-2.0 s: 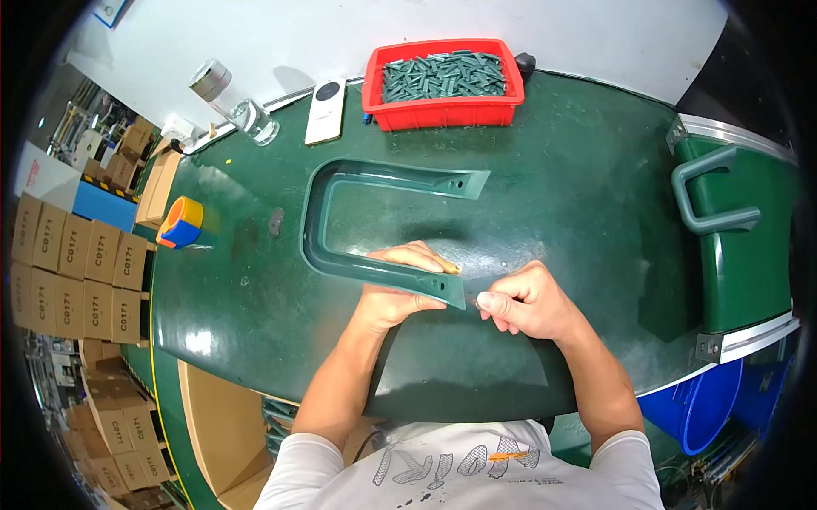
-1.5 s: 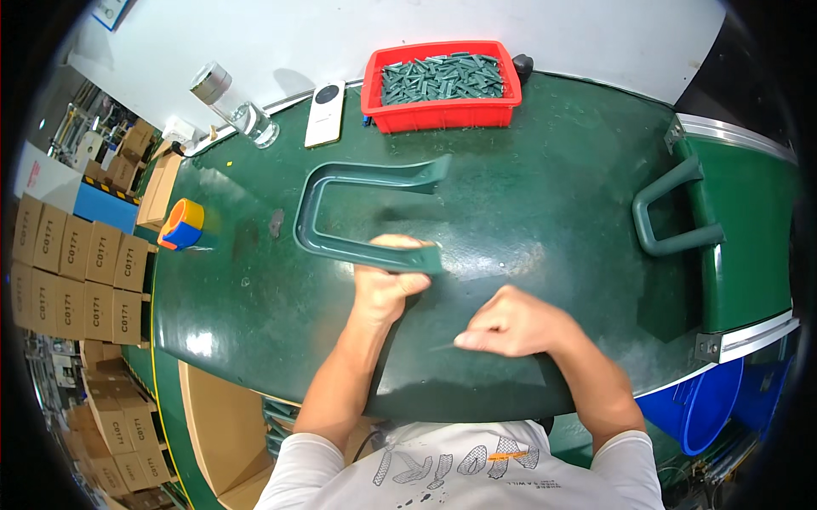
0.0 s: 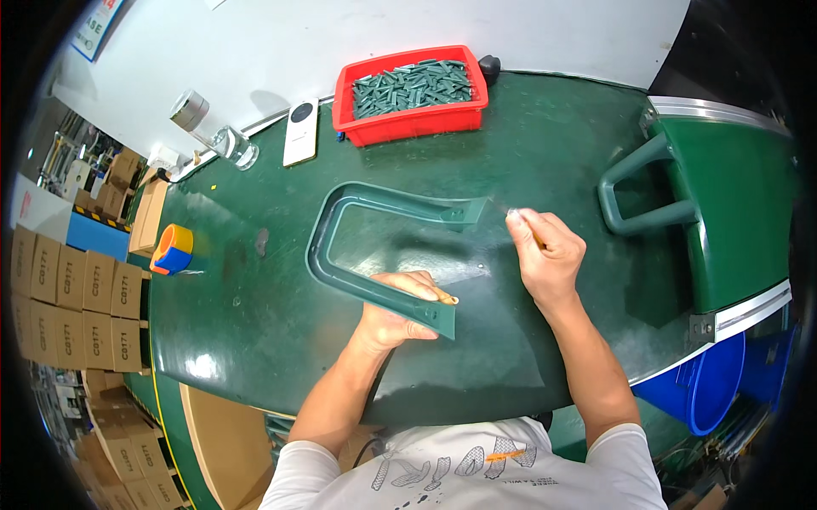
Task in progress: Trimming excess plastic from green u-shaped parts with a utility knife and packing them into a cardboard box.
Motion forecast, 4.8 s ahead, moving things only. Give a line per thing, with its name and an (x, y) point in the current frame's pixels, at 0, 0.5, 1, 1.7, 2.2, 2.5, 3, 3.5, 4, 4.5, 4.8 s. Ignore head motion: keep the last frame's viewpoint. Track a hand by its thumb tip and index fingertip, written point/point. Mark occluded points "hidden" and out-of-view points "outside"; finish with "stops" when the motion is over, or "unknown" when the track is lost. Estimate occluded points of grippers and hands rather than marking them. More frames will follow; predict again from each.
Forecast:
green U-shaped plastic part: (323, 229) (329, 227) (326, 226) (322, 215) (313, 214) (262, 214) (202, 458) (315, 483) (380, 491) (379, 483) (382, 483)
yellow utility knife: (534, 233) (536, 272) (533, 273) (517, 273) (493, 273) (519, 280) (546, 245) (550, 238) stops
left hand: (434, 348)/(433, 301) (428, 348)/(429, 305) (423, 346)/(427, 305) (359, 302)/(371, 257) (363, 298)/(371, 254) (380, 262)/(363, 240) (253, 453)/(255, 460) (355, 493)/(355, 498) (349, 508)/(345, 502) (356, 492)/(348, 489) (342, 471)/(335, 475)
right hand: (512, 216)/(516, 213) (520, 228)/(516, 261) (515, 234)/(512, 267) (498, 232)/(496, 262) (477, 257)/(467, 261) (489, 237)/(478, 238) (529, 211)/(511, 205) (532, 200)/(518, 194) stops

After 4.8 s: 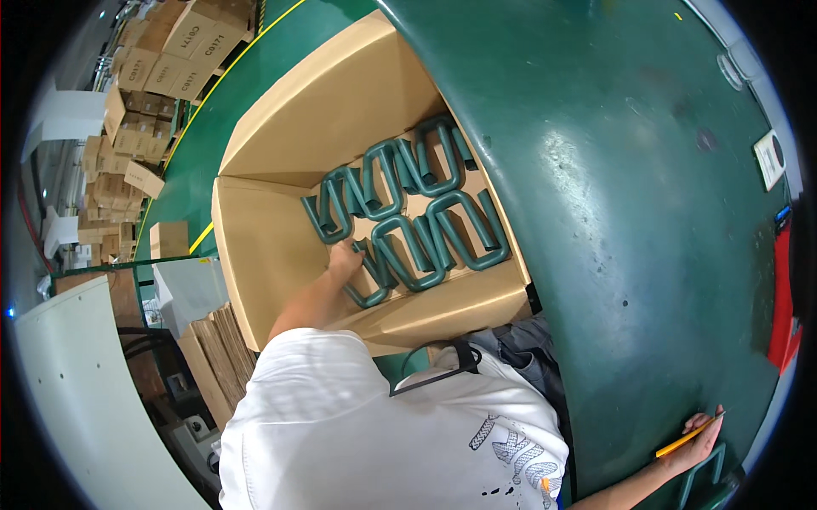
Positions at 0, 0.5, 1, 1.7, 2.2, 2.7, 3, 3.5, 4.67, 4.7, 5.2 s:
green U-shaped plastic part: (373, 300) hidden hidden hidden hidden hidden hidden hidden (407, 381) (407, 381) hidden
green U-shaped plastic part: (688, 478) (688, 478) (708, 450) (721, 410) (702, 404) (704, 423) (698, 425) (712, 401) (704, 425) (703, 423) (773, 299)
yellow utility knife: (687, 437) (693, 414) (700, 449) (712, 415) (703, 386) (705, 391) (710, 394) (687, 411) (673, 433) (670, 435) (696, 413)
left hand: (365, 251)/(352, 242) (338, 216)/(336, 202) (540, 130)/(554, 109) (748, 332)/(751, 319) (736, 332)/(736, 322) (737, 351)/(739, 337) (722, 380)/(732, 366) (702, 381)/(710, 379) (725, 347)/(755, 347) (725, 351)/(752, 351) (707, 376)/(725, 361)
right hand: (716, 421)/(719, 403) (690, 413)/(703, 406) (698, 447)/(698, 454) (729, 397)/(727, 380) (708, 380)/(714, 372) (714, 382)/(715, 376) (715, 383)/(710, 375) (702, 384)/(692, 388) (707, 398)/(703, 387) (709, 401)/(702, 383) (700, 401)/(702, 400)

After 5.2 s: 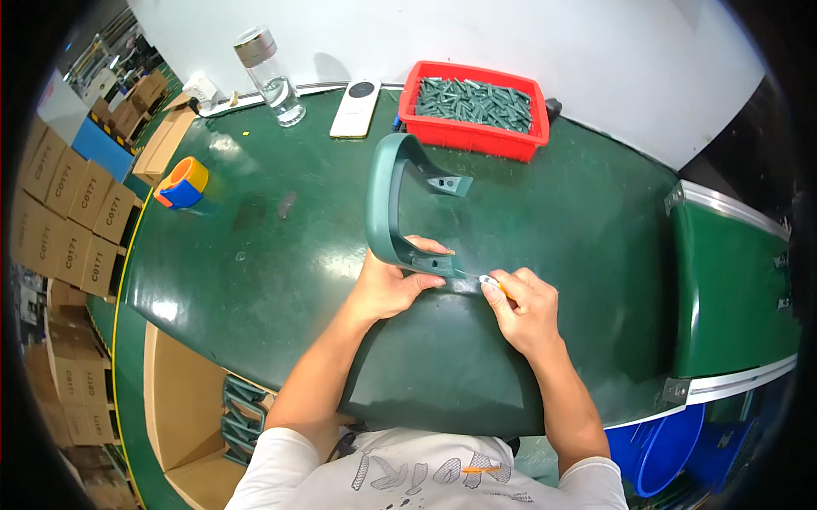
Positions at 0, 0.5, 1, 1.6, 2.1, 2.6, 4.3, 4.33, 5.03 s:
green U-shaped plastic part: (379, 194) (390, 197) (396, 192) (304, 221) (306, 219) (317, 219) (310, 201) (310, 203) (343, 205)
yellow utility knife: (503, 291) (498, 294) (499, 292) (505, 305) (498, 306) (502, 305) (473, 348) (477, 339) (511, 294)
left hand: (447, 282)/(444, 254) (447, 289)/(444, 262) (445, 288)/(443, 259) (441, 303)/(431, 264) (437, 303)/(436, 267) (442, 309)/(441, 273) (428, 288)/(418, 251) (428, 287)/(418, 251) (442, 299)/(435, 262)
right hand: (486, 287)/(495, 279) (480, 289)/(493, 283) (483, 287)/(496, 283) (480, 301)/(491, 300) (478, 306)/(489, 305) (479, 303)/(492, 300) (460, 345)/(482, 346) (463, 339)/(479, 338) (491, 292)/(501, 282)

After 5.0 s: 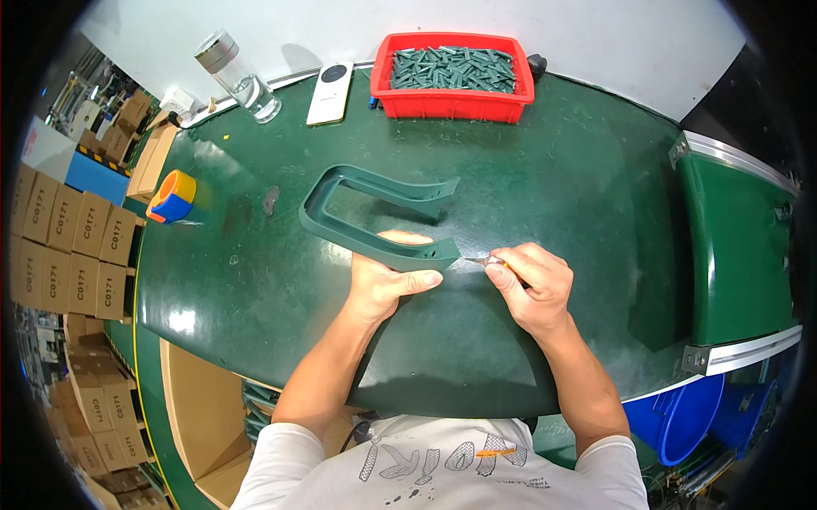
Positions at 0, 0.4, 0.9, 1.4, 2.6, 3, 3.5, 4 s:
green U-shaped plastic part: (319, 194) (333, 203) (331, 199) (342, 205) (346, 203) (339, 190) (347, 196) (340, 177)
yellow utility knife: (509, 268) (545, 236) (534, 241) (544, 231) (542, 253) (525, 270) (548, 263) (559, 258)
left hand: (435, 279)/(424, 240) (451, 319)/(450, 275) (449, 329)/(448, 279) (449, 343)/(453, 296) (450, 331)/(454, 289) (444, 288)/(439, 259) (440, 322)/(445, 277) (438, 261)/(422, 241)
right hand: (486, 267)/(496, 255) (531, 227)/(534, 224) (515, 234)/(520, 231) (533, 223)/(538, 224) (537, 234)/(529, 265) (516, 261)/(519, 288) (543, 214)/(530, 243) (558, 200)/(541, 225)

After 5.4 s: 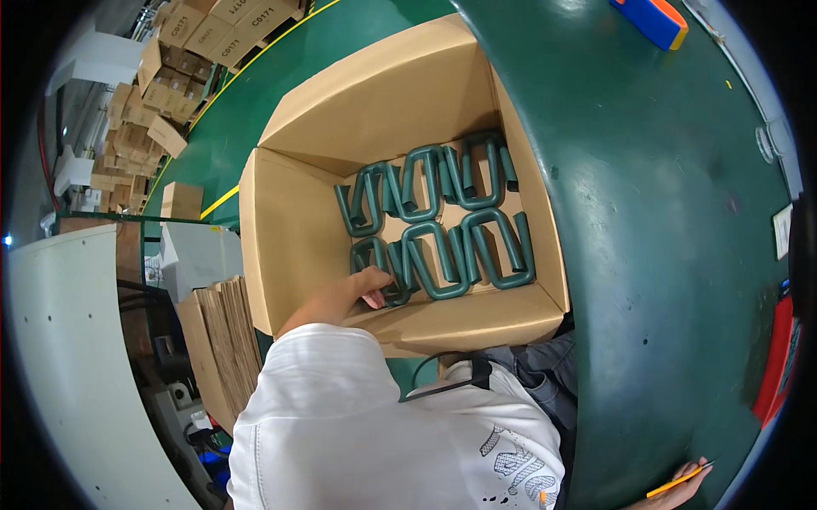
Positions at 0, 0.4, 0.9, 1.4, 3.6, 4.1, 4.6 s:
yellow utility knife: (678, 481) (692, 472) hidden hidden (667, 473) stops
flat brown cardboard sheet: (200, 353) (200, 353) (201, 370) (203, 368) (482, 237) stops
left hand: (393, 277)/(386, 288) (328, 204)/(326, 216) (218, 330)/(205, 340) (214, 336)/(213, 341) unknown
right hand: (716, 464)/(706, 458) (725, 437)/(717, 428) (718, 451)/(712, 441) (719, 457)/(714, 445) (697, 461)/(685, 452) stops

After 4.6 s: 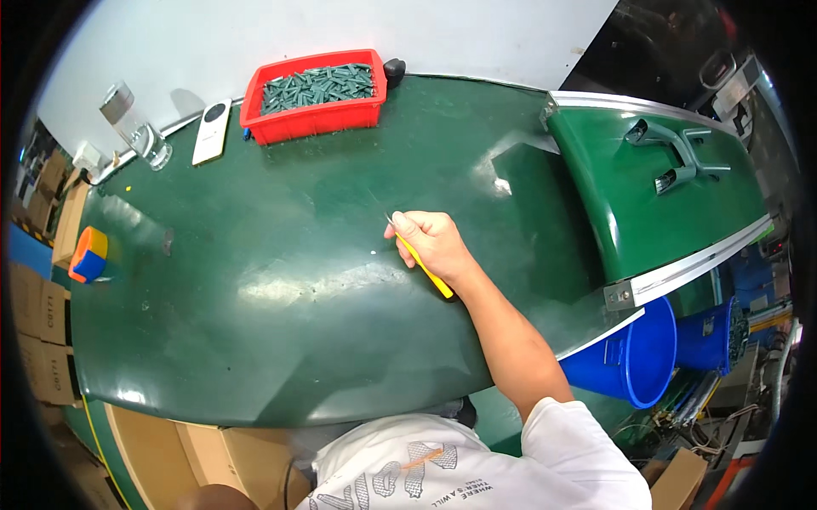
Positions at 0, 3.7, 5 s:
yellow utility knife: (419, 258) (419, 256) (430, 242)
right hand: (393, 213)/(392, 241) (389, 212)/(390, 235) (415, 253)/(415, 235)

